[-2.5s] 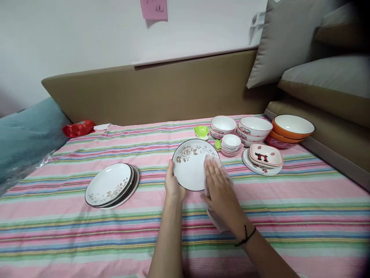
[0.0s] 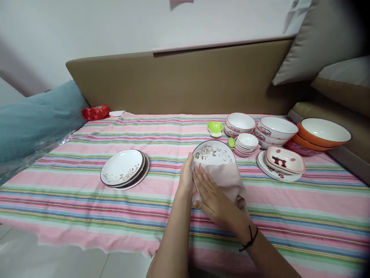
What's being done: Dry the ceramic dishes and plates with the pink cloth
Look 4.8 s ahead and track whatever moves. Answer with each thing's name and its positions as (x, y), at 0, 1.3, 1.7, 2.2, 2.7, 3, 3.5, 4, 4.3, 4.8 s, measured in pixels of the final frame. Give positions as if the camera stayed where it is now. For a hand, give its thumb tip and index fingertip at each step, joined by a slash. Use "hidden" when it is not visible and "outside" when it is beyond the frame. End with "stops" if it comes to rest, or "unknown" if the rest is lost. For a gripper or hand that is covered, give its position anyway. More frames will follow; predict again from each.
white floral plate with dark rim: (214, 164) (211, 169) (215, 179) (219, 162) (214, 173) (214, 160) (200, 165) (206, 166) (213, 169) (211, 170)
pink cloth: (225, 184) (233, 201) (231, 201) (228, 197) (229, 200) (225, 197) (222, 198) (233, 192) (231, 202) (228, 197)
left hand: (192, 152)/(203, 152) (190, 151)/(200, 151) (198, 155)/(208, 159) (205, 155)/(204, 152) (201, 158)/(199, 153) (207, 153)/(207, 152) (199, 154)/(200, 156) (201, 155)/(203, 156) (209, 158)/(212, 164) (201, 151)/(209, 164)
right hand: (192, 201)/(194, 173) (235, 165)/(233, 150) (231, 164)/(239, 176) (232, 166)/(232, 166) (234, 167)/(231, 167) (231, 164)/(229, 151) (219, 173)/(209, 166) (256, 157)/(232, 153) (225, 164)/(223, 148) (221, 161)/(216, 146)

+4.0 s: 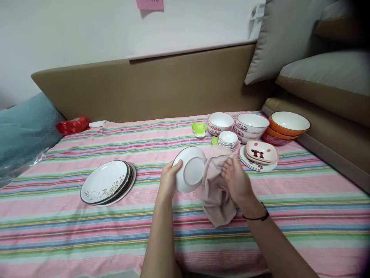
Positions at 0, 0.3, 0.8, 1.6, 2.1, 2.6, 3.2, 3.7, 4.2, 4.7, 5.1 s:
white floral plate with dark rim: (190, 169) (195, 171) (195, 173) (195, 172) (197, 171) (199, 171) (201, 170) (203, 172) stops
pink cloth: (217, 192) (214, 202) (212, 197) (213, 190) (215, 191) (215, 188) (218, 187) (219, 187) (217, 184) (215, 188) (216, 187)
left hand: (183, 159)/(187, 160) (190, 162)/(195, 167) (183, 156)/(193, 167) (178, 154)/(186, 170) (188, 156)/(192, 158) (189, 161)/(188, 149) (193, 159)/(185, 147) (193, 159)/(187, 154) (195, 160)/(194, 159) (195, 162)/(199, 153) (201, 166)/(207, 170)
right hand: (233, 155)/(213, 153) (206, 165)/(204, 149) (203, 163)/(197, 148) (195, 170)/(195, 152) (190, 178)/(186, 160) (193, 178)/(189, 160) (196, 177)/(194, 158) (193, 181)/(193, 160) (193, 183)/(195, 161) (198, 182)/(204, 159) (191, 189)/(205, 158)

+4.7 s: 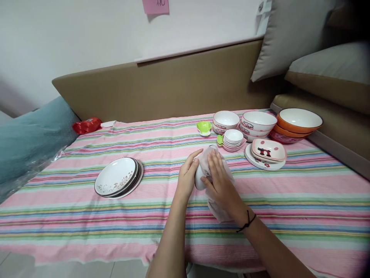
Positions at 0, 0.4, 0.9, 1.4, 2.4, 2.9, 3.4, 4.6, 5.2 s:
left hand: (199, 158)/(203, 150) (205, 162)/(211, 166) (200, 156)/(206, 158) (196, 152)/(204, 148) (208, 162)/(207, 160) (205, 164)/(205, 162) (206, 163)/(205, 163) (199, 161)/(197, 158) (195, 154)/(199, 155)
right hand: (202, 177)/(208, 155) (196, 184)/(209, 155) (194, 186)/(207, 154) (194, 185)/(206, 153) (195, 192)/(204, 159) (192, 191)/(201, 162) (191, 188)/(208, 164) (191, 189)/(205, 163) (191, 183)/(203, 156)

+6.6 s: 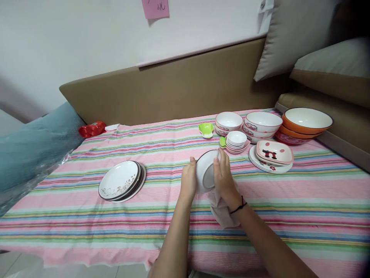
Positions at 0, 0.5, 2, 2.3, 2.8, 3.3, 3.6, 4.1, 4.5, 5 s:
white floral plate with dark rim: (208, 171) (205, 173) (208, 176) (212, 173) (205, 169) (203, 167) (195, 176) (192, 183) (191, 176) (193, 172)
pink cloth: (221, 202) (221, 194) (223, 202) (221, 197) (219, 200) (217, 204) (216, 206) (209, 209) (205, 197) (205, 191)
left hand: (191, 155)/(205, 167) (187, 155)/(205, 164) (201, 167)/(203, 178) (196, 166)/(199, 175) (187, 163)/(193, 166) (179, 158)/(187, 158) (170, 160)/(178, 177) (176, 164)/(180, 182) (165, 165)/(173, 183) (161, 165)/(169, 178)
right hand: (207, 165)/(207, 146) (199, 172)/(193, 158) (225, 153)/(219, 162) (238, 150)/(228, 153) unknown

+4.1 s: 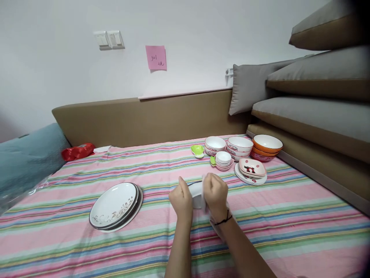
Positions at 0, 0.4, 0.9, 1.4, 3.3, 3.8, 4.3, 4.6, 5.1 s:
white floral plate with dark rim: (197, 195) (195, 188) (196, 186) (199, 179) (205, 184) (202, 185) (192, 179) (198, 181) (188, 178)
pink cloth: (214, 217) (209, 207) (207, 203) (208, 205) hidden (217, 208) (208, 210) (214, 211) (217, 212)
left hand: (182, 178)/(186, 196) (172, 180)/(179, 197) (167, 181)/(174, 193) (178, 185)/(182, 184) (176, 175)/(191, 179) (184, 177)/(190, 179) (173, 179)/(178, 174) (180, 175)/(187, 171) (170, 180)/(179, 172)
right hand: (207, 176)/(206, 187) (212, 172)/(206, 179) (222, 172)/(214, 179) (225, 174)/(218, 179) unknown

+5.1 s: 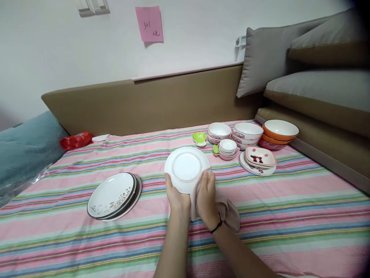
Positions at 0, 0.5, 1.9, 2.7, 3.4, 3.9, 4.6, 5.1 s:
white floral plate with dark rim: (187, 169) (178, 168) (181, 166) (182, 165) (191, 168) (195, 170) (186, 170) (193, 170)
pink cloth: (218, 206) (215, 201) (209, 184) (209, 199) (207, 195) (209, 184) (209, 191) (205, 188)
left hand: (167, 172)/(177, 163) (158, 169)/(165, 160) (162, 169)/(172, 159) (157, 170)/(169, 158) (172, 166)/(186, 160) (175, 167)/(188, 160) (167, 167)/(180, 161) (171, 166)/(184, 159)
right hand: (204, 171)/(202, 170) (214, 163)/(210, 170) (184, 186)/(186, 163) (189, 192)/(200, 171) (194, 183)/(192, 164) (188, 184)/(189, 162) (186, 194)/(180, 174) (199, 178)/(198, 156)

